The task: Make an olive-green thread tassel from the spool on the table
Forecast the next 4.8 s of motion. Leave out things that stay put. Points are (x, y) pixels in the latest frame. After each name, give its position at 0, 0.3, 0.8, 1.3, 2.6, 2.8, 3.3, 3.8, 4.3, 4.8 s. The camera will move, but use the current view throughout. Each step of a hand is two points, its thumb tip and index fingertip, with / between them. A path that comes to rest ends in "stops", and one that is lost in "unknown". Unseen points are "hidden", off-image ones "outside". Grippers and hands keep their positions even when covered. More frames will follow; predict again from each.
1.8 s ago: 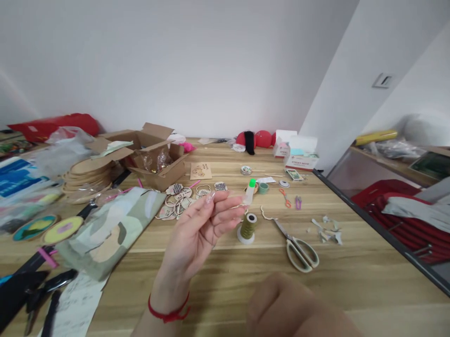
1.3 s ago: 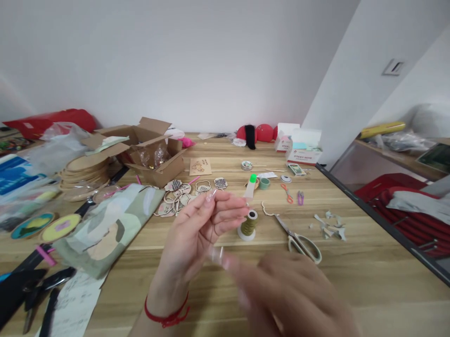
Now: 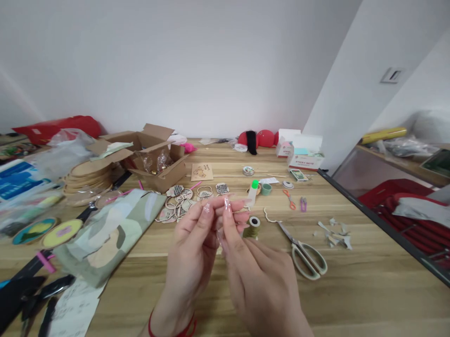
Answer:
left hand: (216, 203)/(227, 200) (215, 201)/(223, 199) (221, 201)/(220, 198) (220, 201)/(222, 201) (214, 199)/(217, 196) (208, 197)/(212, 194) (215, 201)/(221, 198) (217, 203)/(223, 200) (216, 198)/(220, 197) (212, 191)/(214, 189)
right hand: (231, 247)/(223, 204) (229, 245)/(218, 203) (237, 236)/(228, 220) (227, 241)/(221, 210) (218, 245)/(215, 197) (219, 247)/(212, 206) (228, 237)/(220, 197) (232, 238)/(225, 199) (222, 243)/(215, 203) (224, 223)/(233, 187)

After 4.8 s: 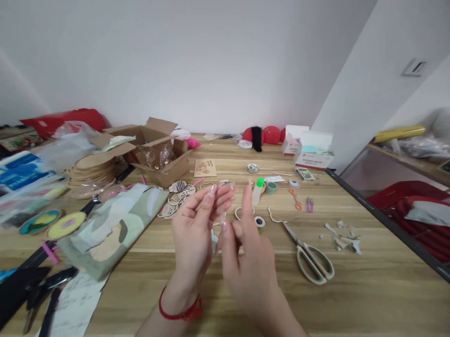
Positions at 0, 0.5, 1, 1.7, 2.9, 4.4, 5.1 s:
olive-green thread strand: hidden hidden hidden hidden (223, 217) (230, 203) (211, 208)
left hand: (216, 190)/(218, 187) (181, 183)/(170, 188) (167, 181)/(157, 192) (199, 222)/(198, 215) (222, 216)/(225, 222) (229, 189)/(247, 215) (214, 189)/(225, 184)
right hand: (229, 224)/(239, 186) (223, 237)/(220, 235) (206, 252)/(200, 259) (224, 245)/(227, 243) (225, 217)/(227, 199) (238, 205)/(231, 204) (224, 231)/(235, 214)

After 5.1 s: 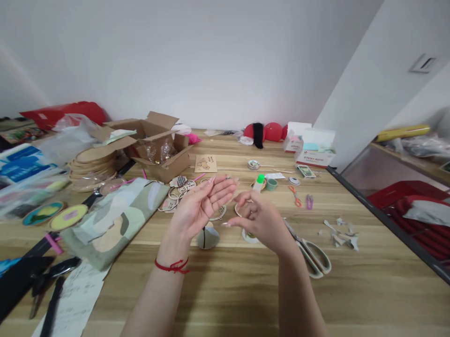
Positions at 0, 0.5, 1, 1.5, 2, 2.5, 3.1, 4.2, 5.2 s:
olive-green thread strand: (211, 202) (214, 203) (217, 203) (216, 202) (214, 200) (214, 200) (199, 192) (236, 223) (215, 241)
left hand: (214, 183)/(226, 179) (217, 184)/(220, 193) (206, 179)/(235, 171) (211, 178)/(238, 174) (208, 174)/(236, 176) (205, 178)/(228, 178) (190, 171)/(211, 167) (233, 190)/(244, 249) (208, 208)/(236, 212)
right hand: (224, 224)/(235, 209) (217, 216)/(208, 221) (223, 228)/(219, 222) (214, 214)/(218, 210) (217, 217)/(217, 220) (223, 239)/(227, 216) (223, 221)/(219, 227) (244, 214)/(245, 222) (219, 231)/(216, 223)

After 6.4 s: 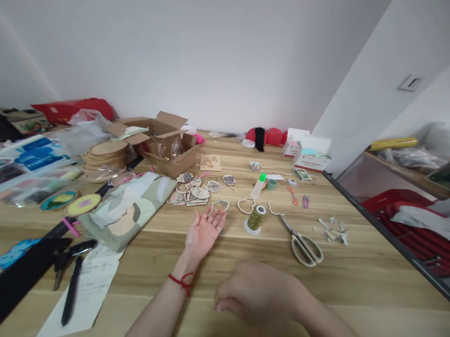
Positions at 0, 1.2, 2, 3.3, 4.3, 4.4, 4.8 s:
olive-green thread strand: (210, 224) (207, 236) (211, 237) stops
left hand: (200, 209)/(212, 210) (195, 208)/(213, 206) (203, 212)/(222, 212) (202, 212)/(221, 211) (204, 212)/(223, 208) stops
right hand: (223, 304)/(221, 315) (223, 248)/(221, 259) (222, 249)/(218, 245) (221, 255)/(216, 240) (222, 256)/(217, 243) stops

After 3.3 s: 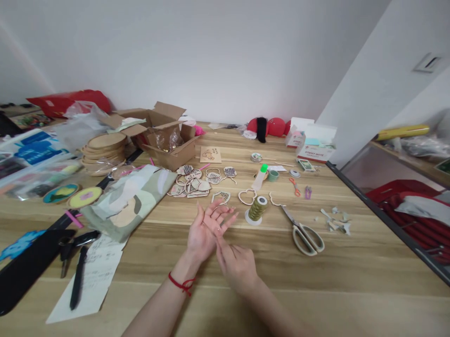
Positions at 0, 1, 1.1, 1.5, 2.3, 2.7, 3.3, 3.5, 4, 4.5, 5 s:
olive-green thread strand: (210, 230) (211, 229) (211, 229) (211, 228) (212, 231) (212, 231) (213, 234) (212, 234) (213, 234) (212, 232) (221, 243)
left hand: (202, 204)/(220, 202) (203, 203)/(223, 199) (203, 204)/(223, 199) (203, 204)/(222, 197) (203, 204)/(223, 201) (205, 207)/(228, 204) (205, 207)/(226, 204) (203, 206)/(225, 203) (204, 206)/(226, 204) (210, 204)/(233, 216) (223, 218)/(239, 267)
right hand: (221, 245)/(216, 230) (222, 246)/(217, 233) (222, 246)/(217, 234) (222, 247)/(217, 234) (231, 244)/(227, 235) (218, 245)/(218, 235) (226, 241)/(225, 238) (228, 240)/(228, 236) (226, 247)/(220, 242) (224, 262)/(227, 270) (227, 236)/(228, 243)

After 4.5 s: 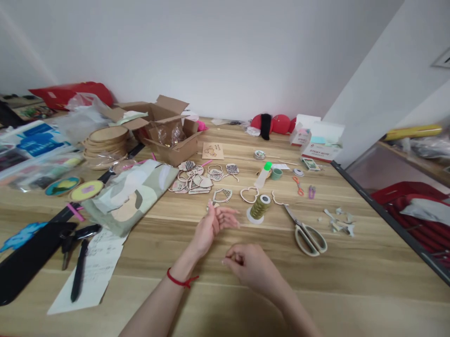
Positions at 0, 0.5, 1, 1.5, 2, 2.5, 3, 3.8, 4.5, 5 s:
olive-green thread spool: (259, 208) (259, 208) (259, 208) (259, 208) (261, 209) (262, 210) (264, 200) stops
olive-green thread strand: (214, 229) (223, 241) (219, 243) (208, 234) (206, 231) (198, 227) (213, 235) (212, 228) (207, 226) (231, 250)
left hand: (212, 202)/(236, 214) (225, 216)/(240, 267) (213, 210)/(247, 256) (206, 204)/(213, 235) (207, 207)/(208, 232) (196, 203)/(192, 225) (213, 205)/(221, 224) (208, 201)/(234, 208) (199, 199)/(222, 204) (234, 223)/(252, 275)
right hand: (225, 260)/(227, 268) (230, 235)/(230, 242) (221, 219)/(222, 225) (243, 222)/(243, 209) unknown

